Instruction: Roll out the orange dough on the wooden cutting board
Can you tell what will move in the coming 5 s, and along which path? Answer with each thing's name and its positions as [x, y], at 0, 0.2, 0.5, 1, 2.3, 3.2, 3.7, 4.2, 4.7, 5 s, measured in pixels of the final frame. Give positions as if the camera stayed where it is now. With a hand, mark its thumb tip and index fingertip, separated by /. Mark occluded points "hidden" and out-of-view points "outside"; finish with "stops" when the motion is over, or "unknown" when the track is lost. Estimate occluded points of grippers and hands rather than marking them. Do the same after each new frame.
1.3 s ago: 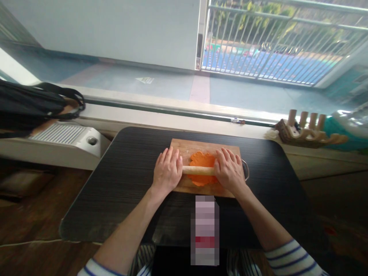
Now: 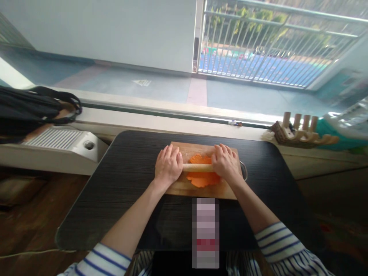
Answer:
wooden rolling pin: [198, 167] [198, 166] [198, 174] [198, 163] [199, 162] [200, 155] [199, 157] [192, 169] [200, 178] [205, 182]
left hand: [180, 154]/[178, 148] [181, 153]/[179, 147] [180, 165]/[178, 155] [182, 148]/[180, 144] [185, 141]/[183, 137] [194, 130]/[190, 131] [188, 133]/[187, 138] [180, 158]/[177, 153] [182, 182]/[183, 174] [191, 188]/[189, 174]
right hand: [216, 154]/[215, 146] [216, 153]/[215, 146] [216, 165]/[215, 156] [215, 149]/[214, 143] [215, 151]/[214, 144] [217, 146]/[216, 141] [215, 148]/[214, 144] [204, 172]/[205, 159] [219, 181]/[219, 174] [224, 184]/[222, 176]

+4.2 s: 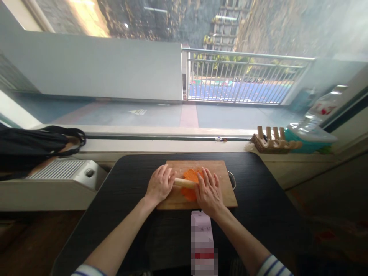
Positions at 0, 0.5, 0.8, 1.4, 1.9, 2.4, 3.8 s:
wooden rolling pin: [186, 183] [194, 191] [199, 194] [197, 192] [198, 191] [198, 196] [199, 192]
left hand: [175, 174]/[173, 170] [178, 196]/[178, 189] [187, 201]/[184, 189] [190, 196]/[181, 181] [190, 189]/[180, 178] [188, 196]/[180, 181] [186, 182]/[181, 171]
right hand: [197, 184]/[197, 173] [212, 192]/[211, 185] [217, 194]/[214, 187] [212, 187]/[211, 177] [214, 188]/[215, 176] [214, 199]/[217, 183] [213, 196]/[214, 183]

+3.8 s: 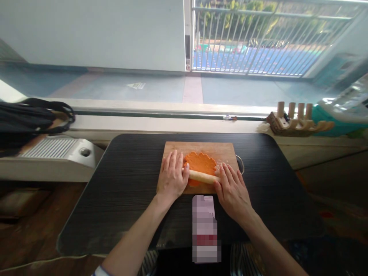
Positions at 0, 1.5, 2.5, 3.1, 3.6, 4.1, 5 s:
wooden rolling pin: [201, 177] [195, 177] [195, 171] [196, 172] [195, 166] [193, 166] [194, 157]
left hand: [187, 166]/[182, 154] [189, 183]/[174, 167] [184, 170]/[174, 158] [184, 167]/[174, 156] [181, 153]/[176, 147] [181, 151]/[176, 145] [182, 136]/[178, 138]
right hand: [216, 182]/[218, 167] [210, 171]/[206, 158] [206, 157]/[204, 150] [208, 159]/[207, 150] [207, 151]/[207, 145] [207, 155]/[207, 147] [209, 143]/[208, 141]

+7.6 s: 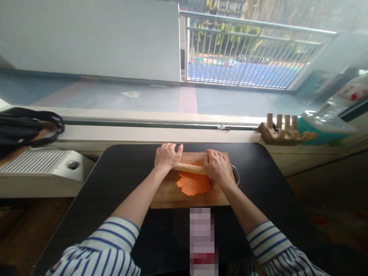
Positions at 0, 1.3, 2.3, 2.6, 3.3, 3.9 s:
wooden rolling pin: [191, 169] [199, 186] [203, 181] [201, 185] [202, 179] [202, 182]
left hand: [181, 146]/[177, 150] [189, 194]/[184, 186] [195, 179]/[184, 166] [196, 186]/[185, 168] [193, 170]/[183, 160] [194, 172]/[185, 160]
right hand: [207, 157]/[206, 152] [215, 188]/[215, 180] [217, 172]/[213, 167] [219, 179]/[218, 168] [218, 170]/[215, 163] [218, 173]/[216, 166]

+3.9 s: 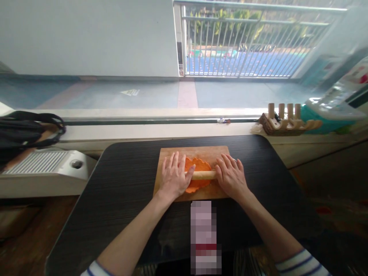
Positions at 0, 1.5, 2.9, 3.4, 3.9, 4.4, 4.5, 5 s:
wooden rolling pin: [202, 176] [199, 165] [199, 173] [199, 171] [197, 169] [199, 176] [199, 175] [197, 163]
left hand: [193, 167]/[184, 155] [190, 148]/[183, 144] [182, 161]/[178, 153] [184, 161]/[178, 152] [184, 156]/[178, 149] [186, 167]/[181, 156] [186, 167]/[181, 157] [184, 148]/[179, 145]
right hand: [217, 166]/[216, 159] [213, 150]/[211, 147] [214, 165]/[214, 156] [213, 163]/[213, 154] [212, 157]/[213, 149] [214, 171]/[214, 160] [214, 171]/[214, 160] [210, 150]/[209, 143]

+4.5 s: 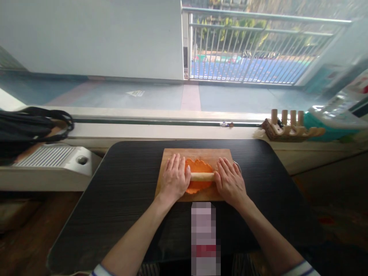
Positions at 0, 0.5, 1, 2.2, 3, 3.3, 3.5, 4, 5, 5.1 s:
wooden rolling pin: [201, 176] [199, 165] [201, 177] [202, 178] [198, 152] [195, 152] [196, 152] [199, 157] [195, 173] [196, 171]
left hand: [189, 168]/[184, 157] [188, 150]/[183, 146] [189, 168]/[185, 158] [191, 172]/[186, 161] [176, 182]/[174, 177] [180, 181]/[179, 175] [179, 176]/[179, 171] [177, 165]/[180, 159] [183, 162]/[181, 148] [183, 159]/[180, 146]
right hand: [217, 173]/[217, 162] [213, 152]/[212, 146] [216, 174]/[216, 163] [213, 178]/[213, 165] [208, 161]/[207, 162] [204, 160]/[205, 164] [205, 162]/[206, 165] [210, 170]/[210, 173] [204, 165]/[204, 154] [205, 160]/[205, 152]

